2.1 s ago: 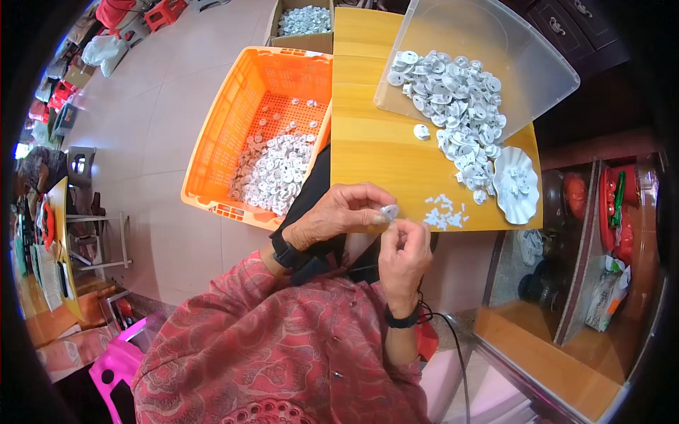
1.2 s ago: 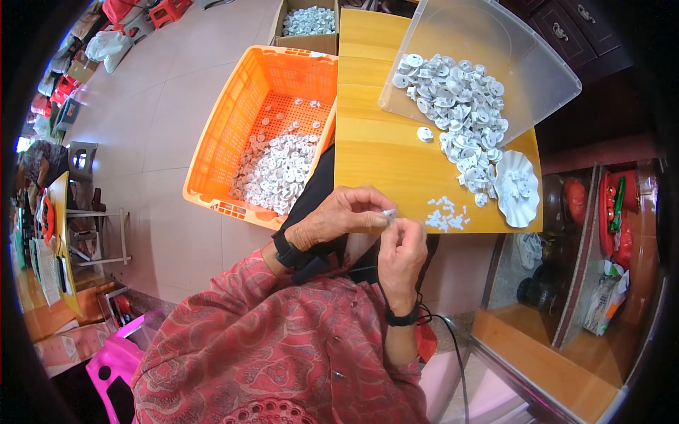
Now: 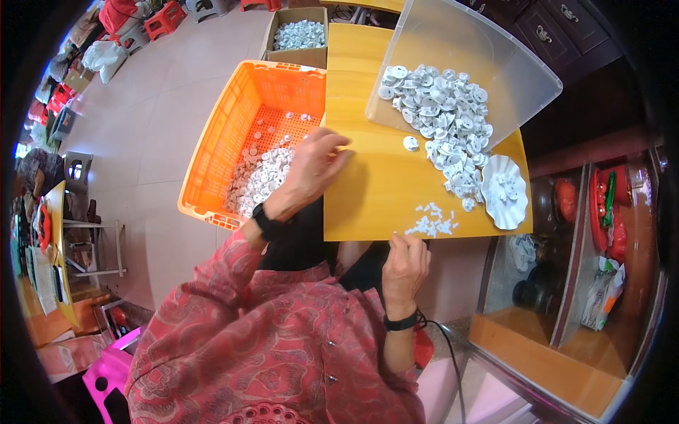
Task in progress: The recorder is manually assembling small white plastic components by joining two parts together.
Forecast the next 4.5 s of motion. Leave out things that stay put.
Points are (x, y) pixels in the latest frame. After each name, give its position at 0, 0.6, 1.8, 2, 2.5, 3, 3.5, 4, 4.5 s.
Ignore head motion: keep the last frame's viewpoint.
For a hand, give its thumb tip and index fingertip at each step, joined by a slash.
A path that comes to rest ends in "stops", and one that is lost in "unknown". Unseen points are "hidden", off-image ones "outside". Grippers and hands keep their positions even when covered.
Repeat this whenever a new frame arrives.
white plastic disc: (411, 143) (407, 143) (382, 219) (382, 220) (374, 219) (370, 222) (360, 217) hidden hidden
left hand: (348, 154)/(345, 145) (402, 154)/(406, 149) (371, 215)/(384, 208) (371, 218)/(384, 209) (367, 218)/(378, 209) (365, 220)/(377, 212) (358, 214)/(368, 205) (270, 171)/(267, 169) (336, 161)/(333, 156)
right hand: (396, 242)/(398, 234) (393, 240)/(401, 240) (389, 227)/(397, 229) (388, 227)/(396, 227) (382, 227)/(388, 228) (380, 226)/(384, 226) (382, 226)/(384, 226) (415, 244)/(419, 239) (401, 242)/(402, 235)

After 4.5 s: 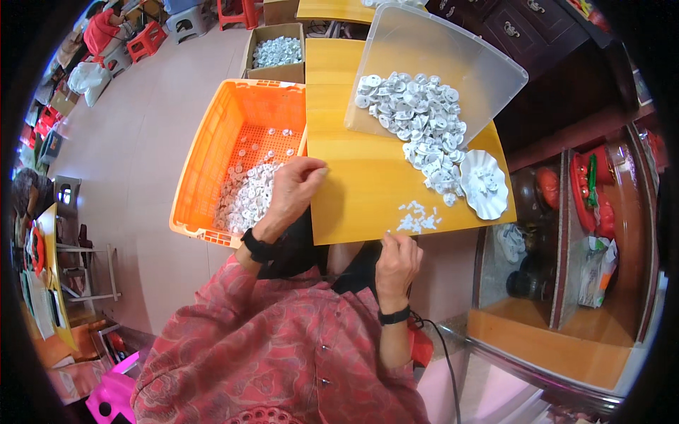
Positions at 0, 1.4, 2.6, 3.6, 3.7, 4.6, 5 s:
white plastic disc: hidden (389, 211) (373, 204) stops
left hand: (320, 169)/(318, 165) (384, 211)/(384, 209) (363, 211)/(373, 198) (366, 216)/(373, 202) stops
right hand: (388, 241)/(389, 235) (399, 217)/(398, 218) (380, 213)/(385, 214) (376, 216)/(381, 217) stops

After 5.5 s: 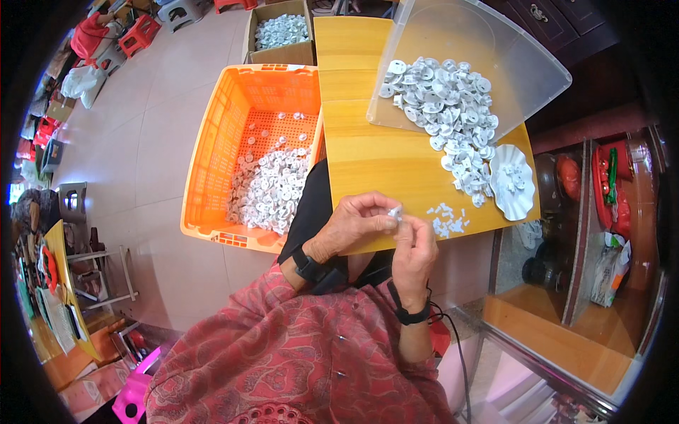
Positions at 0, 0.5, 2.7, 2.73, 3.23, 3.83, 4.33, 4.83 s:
left hand: (392, 222)/(398, 209) (393, 222)/(399, 209) (423, 120)/(418, 89) (426, 117)/(420, 83) (423, 108)/(408, 69) (420, 126)/(413, 92) (416, 157)/(420, 130) (406, 177)/(416, 157)
right hand: (402, 224)/(407, 224) (402, 222)/(407, 223) (407, 279)/(410, 265) (406, 269)/(408, 255) (427, 228)/(430, 218) (411, 233)/(417, 217) (406, 238)/(410, 225) (413, 244)/(415, 227)

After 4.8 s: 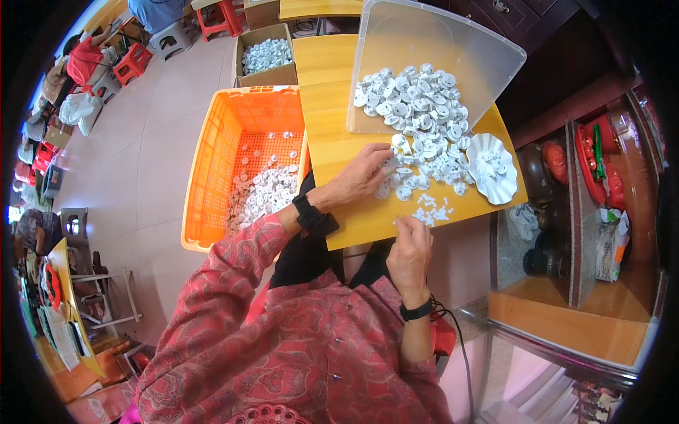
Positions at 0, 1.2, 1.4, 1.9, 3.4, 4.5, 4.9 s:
white plastic disc: hidden (375, 205) (372, 216) (370, 224) (366, 225) (364, 230) (295, 197)
small white plastic pin: hidden (396, 231) (382, 229) (377, 227) hidden hidden hidden
left hand: (386, 174)/(393, 155) (375, 201)/(381, 200) (358, 204)/(374, 207) (360, 212)/(375, 214) (359, 210)/(368, 222) (359, 212)/(364, 226) (298, 190)/(294, 200)
right hand: (400, 237)/(400, 220) (399, 234)/(399, 225) (388, 231)/(394, 220) (378, 230)/(392, 217) (376, 230)/(380, 230) (373, 231)/(371, 234) (409, 238)/(411, 231)

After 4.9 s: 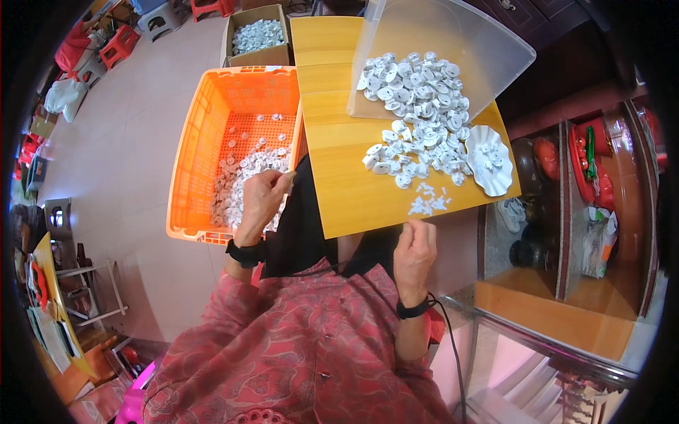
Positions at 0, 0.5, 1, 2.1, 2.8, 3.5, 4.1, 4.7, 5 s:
white plastic disc: hidden hidden (377, 155) (378, 207) (376, 209) (376, 211) (374, 209) (370, 205) (299, 171)
left hand: (292, 175)/(287, 185) (345, 171)/(342, 164) (380, 175)/(384, 162) (368, 211)/(377, 195) (365, 209)/(377, 200) (368, 211)/(378, 202) (368, 206)/(377, 201) (362, 200)/(372, 197) (296, 169)/(299, 164)
right hand: (407, 227)/(409, 220) (399, 228)/(398, 213) (397, 229)/(398, 216) (390, 220)/(393, 212) (389, 217)/(394, 208) (385, 217)/(390, 211) (384, 217)/(392, 205) (385, 216)/(391, 212) (416, 226)/(421, 221)

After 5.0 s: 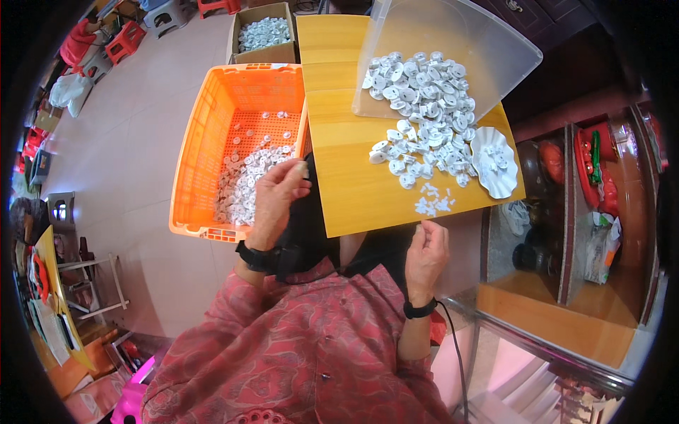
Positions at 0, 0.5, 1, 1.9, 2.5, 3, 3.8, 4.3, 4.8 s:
white plastic disc: (302, 170) (273, 168) hidden hidden hidden hidden hidden hidden hidden
white plastic disc: (377, 156) (377, 156) (377, 152) (385, 202) (381, 205) (382, 207) (378, 209) stops
left hand: (299, 168)/(303, 162) (276, 168)/(269, 162) (369, 158)/(370, 145) (379, 198)/(376, 198) (370, 202)/(375, 196) (374, 210)/(380, 196) stops
right hand: (419, 227)/(424, 222) (414, 228)/(416, 215) (408, 228)/(408, 217) (398, 213)/(397, 208) (390, 217)/(395, 206) (390, 216)/(396, 205) (386, 216)/(391, 206) stops

